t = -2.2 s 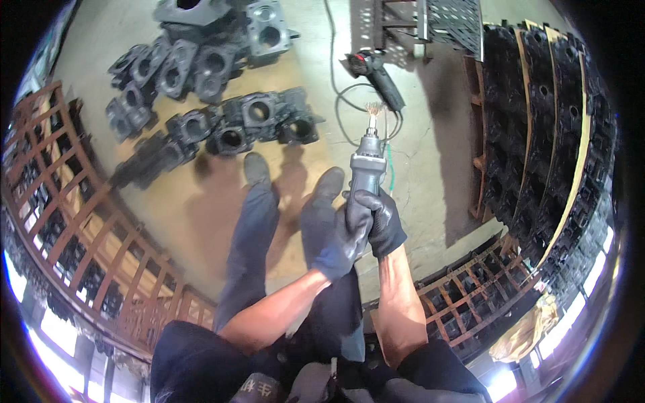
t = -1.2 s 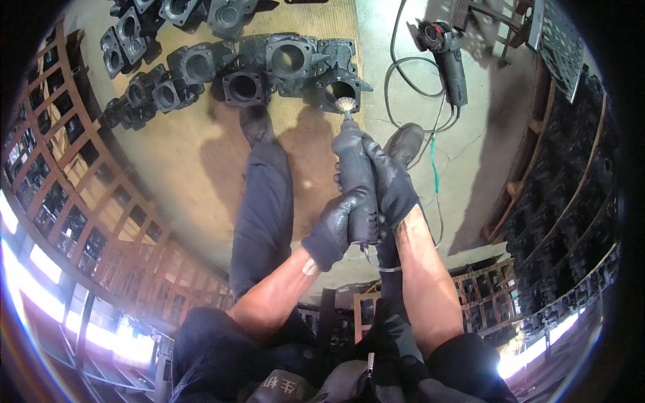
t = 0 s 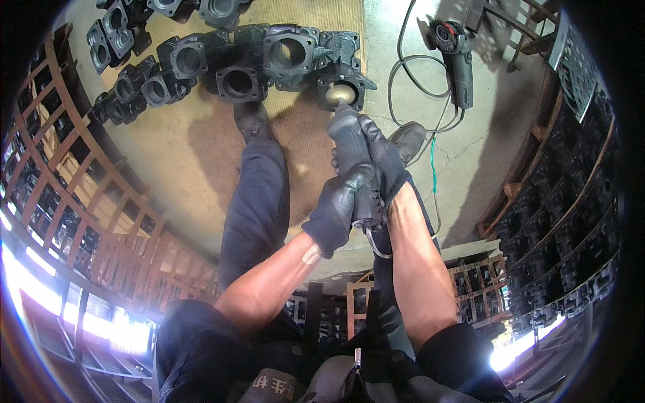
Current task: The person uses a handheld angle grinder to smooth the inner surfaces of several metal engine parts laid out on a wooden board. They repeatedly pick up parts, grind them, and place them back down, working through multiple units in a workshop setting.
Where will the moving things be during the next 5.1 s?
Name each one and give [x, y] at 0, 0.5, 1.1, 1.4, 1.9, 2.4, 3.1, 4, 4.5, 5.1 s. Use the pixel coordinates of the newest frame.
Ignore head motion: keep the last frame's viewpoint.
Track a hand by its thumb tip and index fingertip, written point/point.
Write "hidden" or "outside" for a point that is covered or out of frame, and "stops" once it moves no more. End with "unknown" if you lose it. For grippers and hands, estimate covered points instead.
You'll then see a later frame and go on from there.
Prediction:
grey straight grinder with wire brush: [353, 159] [348, 149] [348, 150] [346, 151] [342, 152] [344, 147] stops
left hand: [362, 173]/[367, 175] [354, 156]/[361, 160] [353, 157]/[357, 159] [348, 158]/[354, 159] [343, 160]/[354, 165] [343, 147]/[358, 160] [340, 155]/[354, 164] [344, 150]/[358, 157] [344, 152]/[356, 155] [342, 146]/[359, 155]
right hand: [367, 118]/[340, 135] [362, 112]/[339, 126] [363, 108]/[336, 120] [348, 126]/[333, 135] [339, 138]/[329, 142] [340, 125]/[330, 135] [340, 130]/[334, 143] stops

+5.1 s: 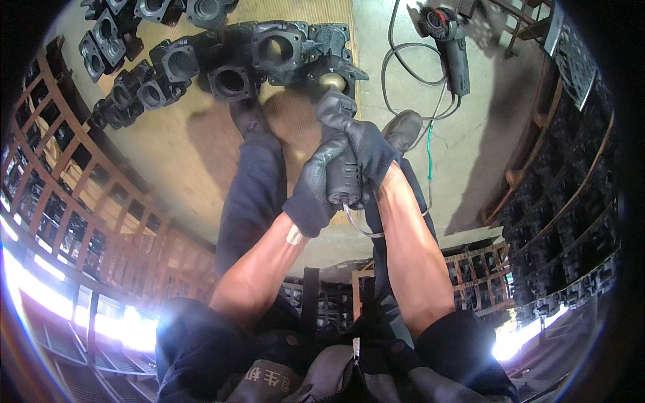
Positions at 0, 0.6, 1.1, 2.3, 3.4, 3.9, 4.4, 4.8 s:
grey straight grinder with wire brush: [339, 142] [339, 148] [339, 148] [341, 152] stops
left hand: [333, 139]/[351, 146] [332, 149]/[348, 152] [335, 150]/[350, 154] [342, 159]/[351, 168] [342, 160]/[353, 170] [341, 160]/[351, 171] [338, 167]/[347, 178] [337, 163]/[347, 176]
right hand: [329, 122]/[326, 132] [330, 125]/[328, 142] [331, 126]/[327, 142] [329, 134]/[328, 142] [328, 133]/[329, 146] [328, 132]/[330, 146] [327, 138]/[326, 146] [326, 139]/[325, 144]

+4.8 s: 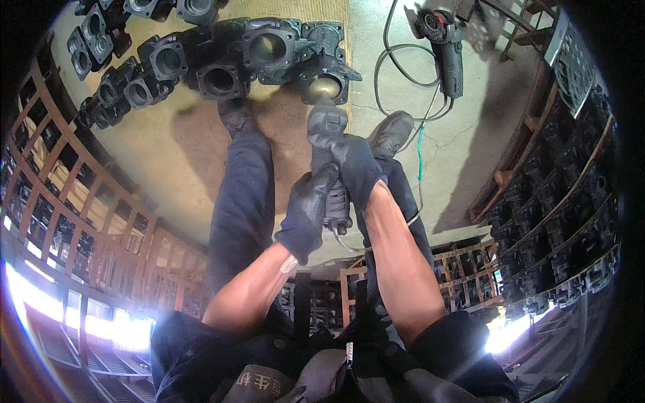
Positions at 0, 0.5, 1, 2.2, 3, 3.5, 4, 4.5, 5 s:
grey straight grinder with wire brush: [331, 159] [331, 161] [330, 158] [332, 150] [326, 167] [276, 122] [268, 115] [270, 102] [270, 111]
left hand: [329, 167]/[339, 180] [330, 171]/[335, 185] [330, 165]/[332, 183] [331, 156]/[339, 166] [333, 183]/[340, 196] [278, 140]/[293, 148] [268, 127]/[286, 135] [260, 107]/[273, 117] [261, 121]/[282, 129]
right hand: [318, 141]/[316, 146] [318, 142]/[317, 151] [320, 135]/[317, 146] [319, 126]/[320, 139] [316, 148]/[314, 157] [260, 105]/[267, 111] [251, 96]/[257, 105] [251, 87]/[264, 93] [249, 94]/[257, 101]

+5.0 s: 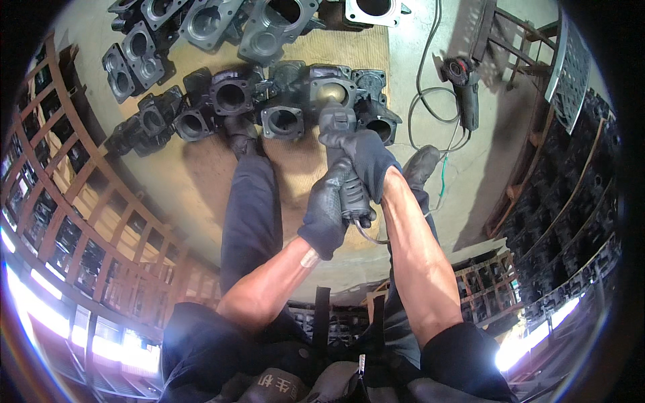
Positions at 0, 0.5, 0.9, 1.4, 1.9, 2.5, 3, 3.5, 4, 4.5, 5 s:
grey straight grinder with wire brush: [345, 154] [344, 155] [343, 153] [346, 150] [343, 139] [347, 157] [348, 149] [347, 163] [344, 149] stops
left hand: [339, 164]/[356, 171] [337, 161]/[351, 170] [337, 159]/[351, 166] [343, 156]/[355, 160] [338, 139]/[348, 151] [343, 165]/[358, 169] [344, 155]/[352, 171] [347, 174]/[357, 184] [339, 152]/[352, 162] [339, 158]/[355, 163] [339, 152]/[348, 166]
right hand: [326, 138]/[329, 144] [323, 135]/[327, 144] [326, 138]/[328, 143] [326, 131]/[331, 141] [326, 123]/[335, 132] [331, 142]/[335, 145] [333, 131]/[333, 137] [330, 148]/[331, 151] [326, 130]/[332, 142] stops

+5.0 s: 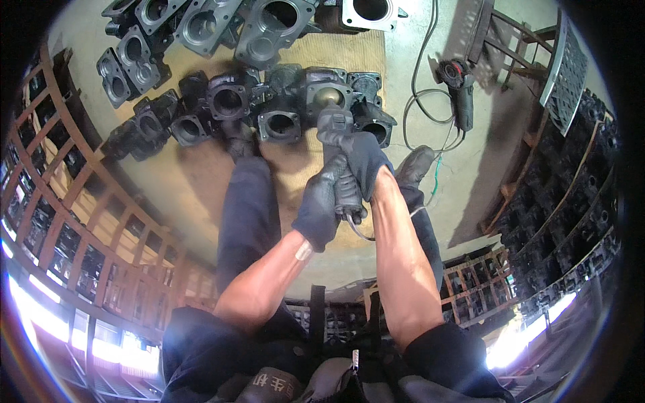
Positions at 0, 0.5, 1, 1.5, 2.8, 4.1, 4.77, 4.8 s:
grey straight grinder with wire brush: [340, 155] [342, 157] [339, 157] [339, 151] [301, 204] [291, 183] [286, 176] [286, 174]
left hand: [337, 157]/[346, 171] [340, 164]/[350, 172] [337, 161]/[343, 176] [340, 154]/[345, 171] [310, 216]/[317, 220] [293, 195]/[297, 204] [283, 185]/[290, 189] [283, 182]/[290, 188]
right hand: [324, 135]/[328, 143] [327, 141]/[331, 147] [324, 140]/[327, 147] [329, 136]/[330, 135] [291, 186]/[290, 193] [277, 170]/[280, 177] [275, 162]/[282, 170] [274, 161]/[282, 168]

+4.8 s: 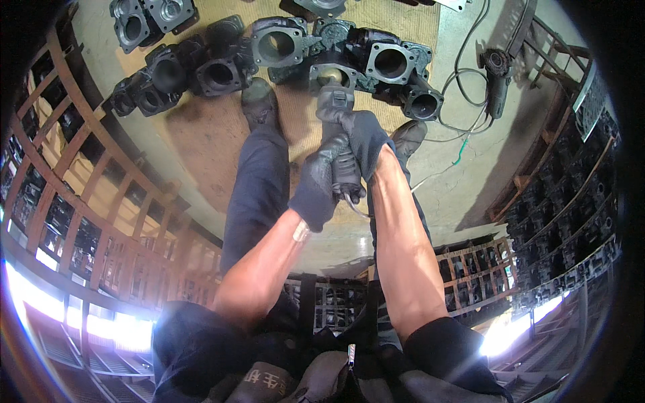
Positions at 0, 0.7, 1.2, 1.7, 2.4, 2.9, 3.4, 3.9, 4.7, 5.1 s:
grey straight grinder with wire brush: [340, 133] [339, 136] [341, 146] [342, 134] [339, 151] [343, 135] [339, 151] [340, 141] stops
left hand: [342, 141]/[349, 148] [337, 146]/[343, 153] [335, 160]/[347, 163] [341, 139]/[343, 153] [334, 164]/[348, 162] [341, 147]/[348, 154] [339, 166]/[349, 169] [341, 153]/[350, 161] [339, 145]/[349, 153] [339, 142]/[350, 149]
right hand: [325, 118]/[328, 128] [325, 118]/[327, 130] [328, 132]/[329, 139] [327, 117]/[334, 133] [324, 132]/[323, 141] [328, 119]/[329, 133] [326, 136]/[326, 145] [327, 128]/[325, 134] [324, 124]/[324, 132] [333, 122]/[324, 126]

